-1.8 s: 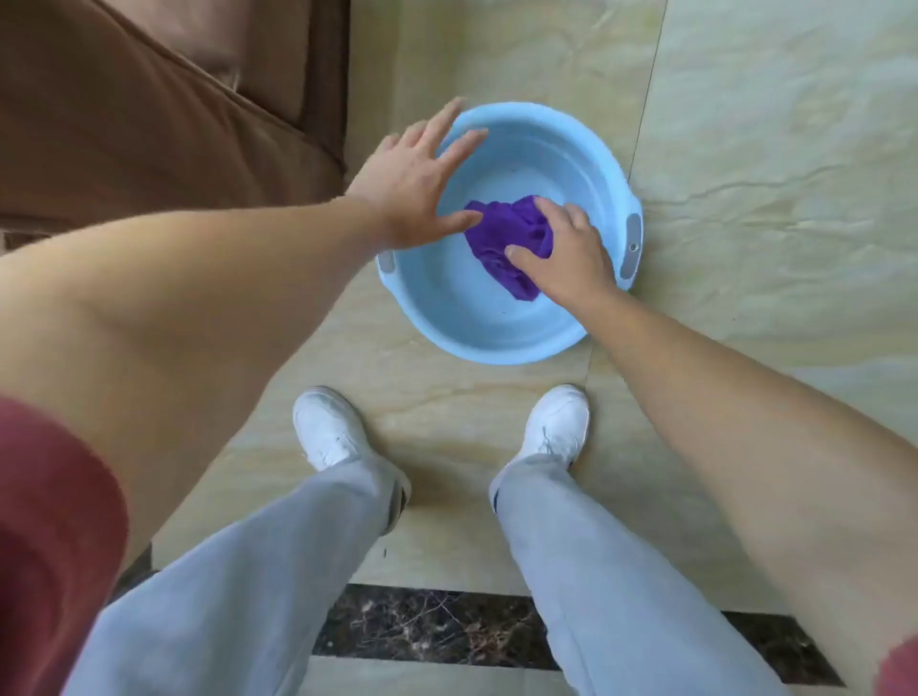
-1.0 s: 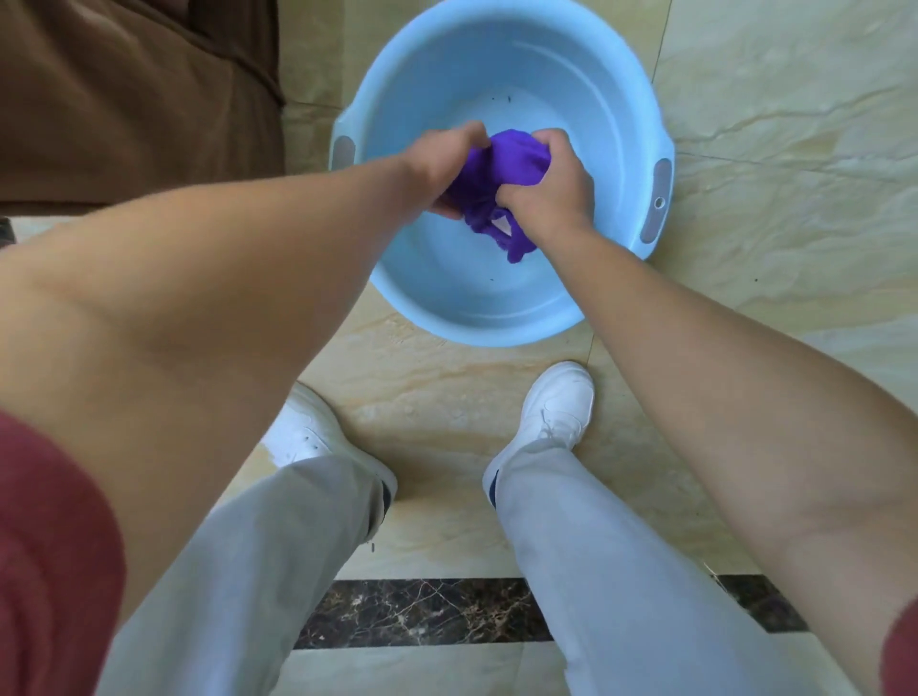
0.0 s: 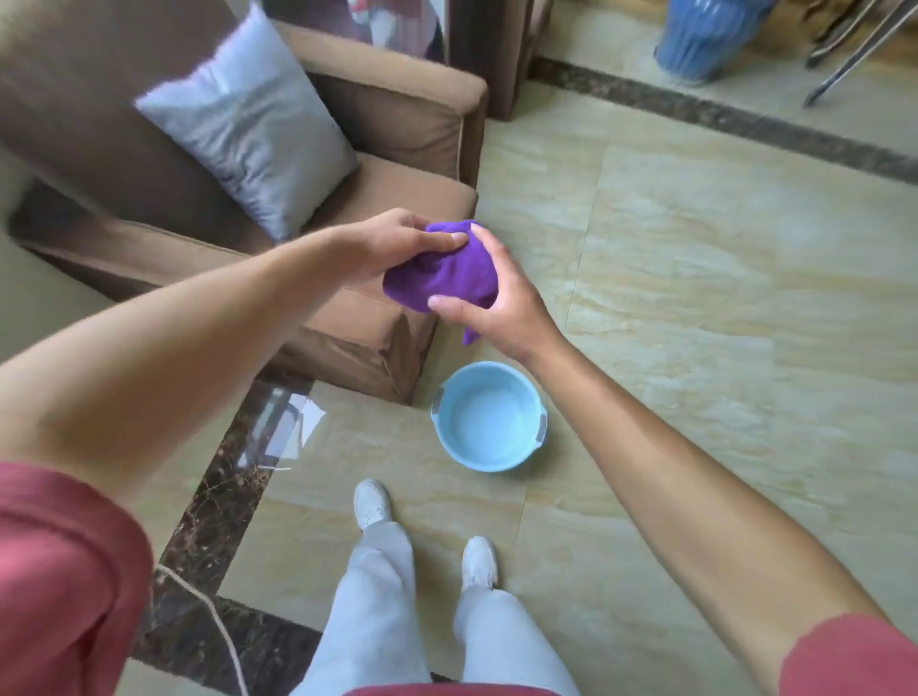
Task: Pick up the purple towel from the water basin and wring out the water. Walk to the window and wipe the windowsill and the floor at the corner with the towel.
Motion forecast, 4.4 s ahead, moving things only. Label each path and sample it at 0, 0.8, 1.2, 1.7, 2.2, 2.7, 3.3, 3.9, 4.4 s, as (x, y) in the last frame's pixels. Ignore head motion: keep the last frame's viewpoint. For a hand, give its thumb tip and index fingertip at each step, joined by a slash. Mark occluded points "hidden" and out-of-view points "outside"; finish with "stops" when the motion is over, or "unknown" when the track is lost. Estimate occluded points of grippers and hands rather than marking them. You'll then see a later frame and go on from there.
purple towel: (442, 271) hidden hidden outside outside outside outside (74, 397) (133, 404)

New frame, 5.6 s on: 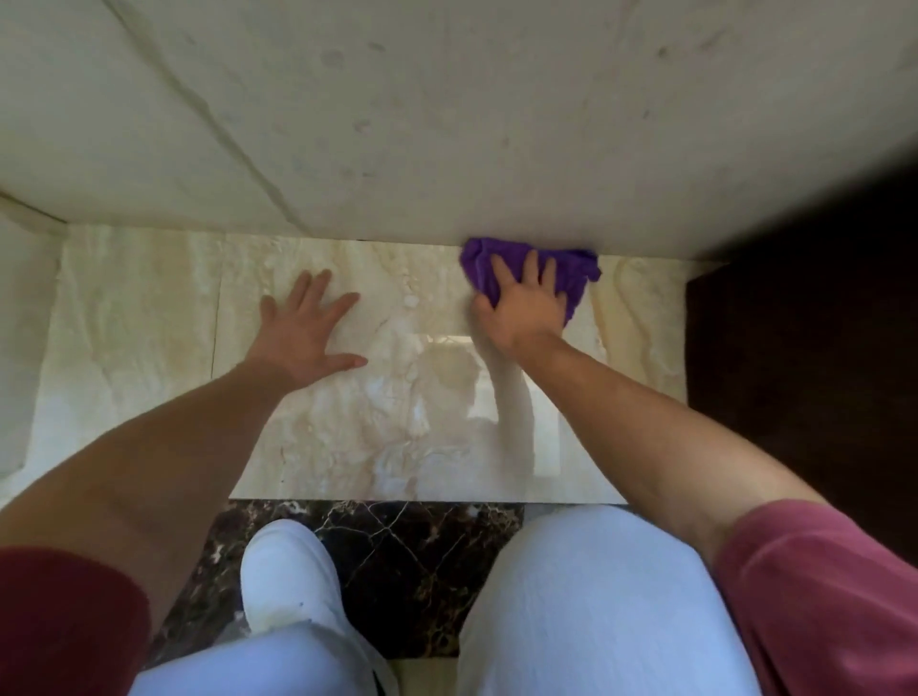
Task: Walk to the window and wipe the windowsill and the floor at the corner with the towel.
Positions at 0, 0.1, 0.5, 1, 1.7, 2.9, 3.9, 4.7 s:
purple towel: (528, 273) (476, 269) (557, 279) (370, 261) (199, 265) (63, 265) (14, 484) outside
left hand: (363, 358)/(349, 294) (336, 376)/(322, 310) (292, 422)/(266, 359) (288, 418)/(241, 340) (190, 466)/(142, 384) (155, 480)/(92, 415) (86, 643)/(26, 599) (14, 685)/outside
right hand: (481, 297)/(500, 259) (436, 304)/(446, 261) (526, 299)/(538, 266) (339, 285)/(339, 249) (188, 303)/(176, 262) (81, 321)/(58, 282) (49, 518)/(9, 498) outside

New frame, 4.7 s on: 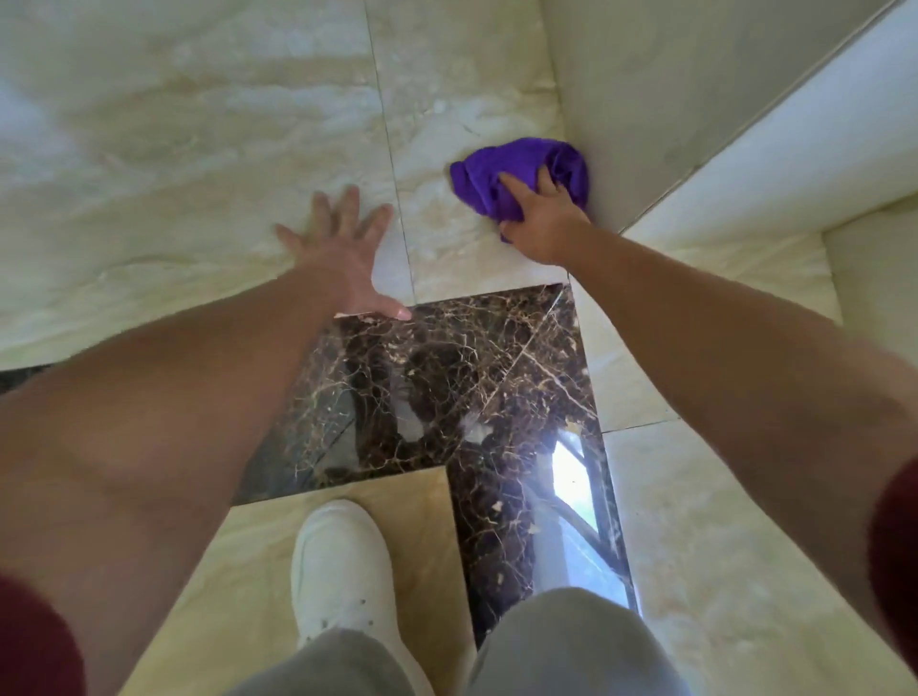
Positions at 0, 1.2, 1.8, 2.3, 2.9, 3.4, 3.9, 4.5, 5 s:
purple towel: (522, 177) (513, 89) (495, 4) outside outside outside outside outside hidden
left hand: (411, 320)/(386, 205) (326, 113)/(330, 19) (384, 106)/(366, 26) outside outside outside outside outside unknown
right hand: (501, 227)/(504, 174) (491, 141)/(493, 85) (473, 53)/(482, 5) outside outside outside outside outside unknown

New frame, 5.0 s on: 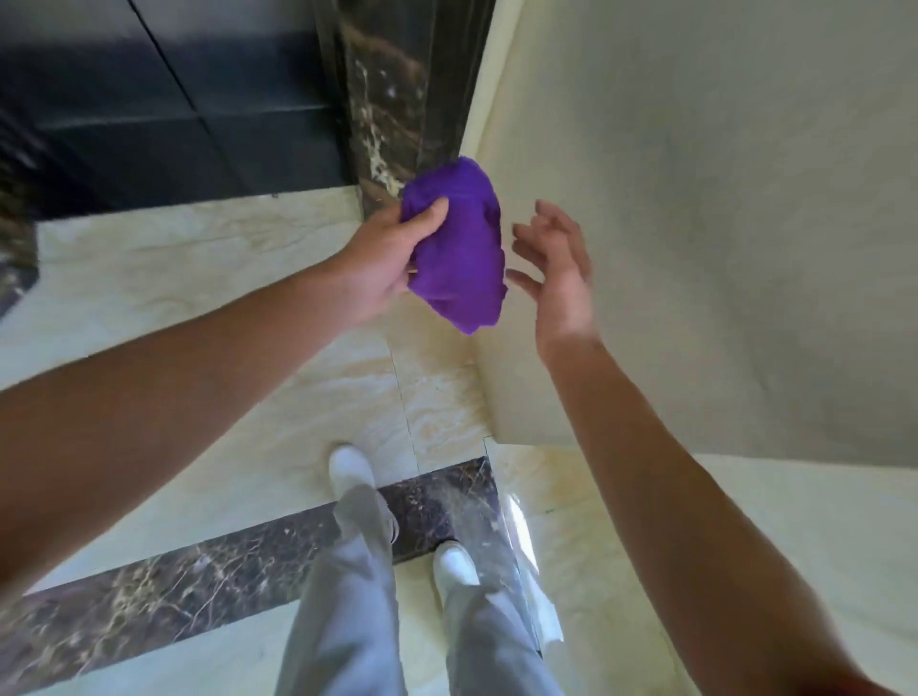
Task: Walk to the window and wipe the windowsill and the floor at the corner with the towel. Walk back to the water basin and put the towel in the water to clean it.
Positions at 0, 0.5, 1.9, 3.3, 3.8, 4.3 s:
purple towel: (456, 247) hidden hidden hidden outside outside

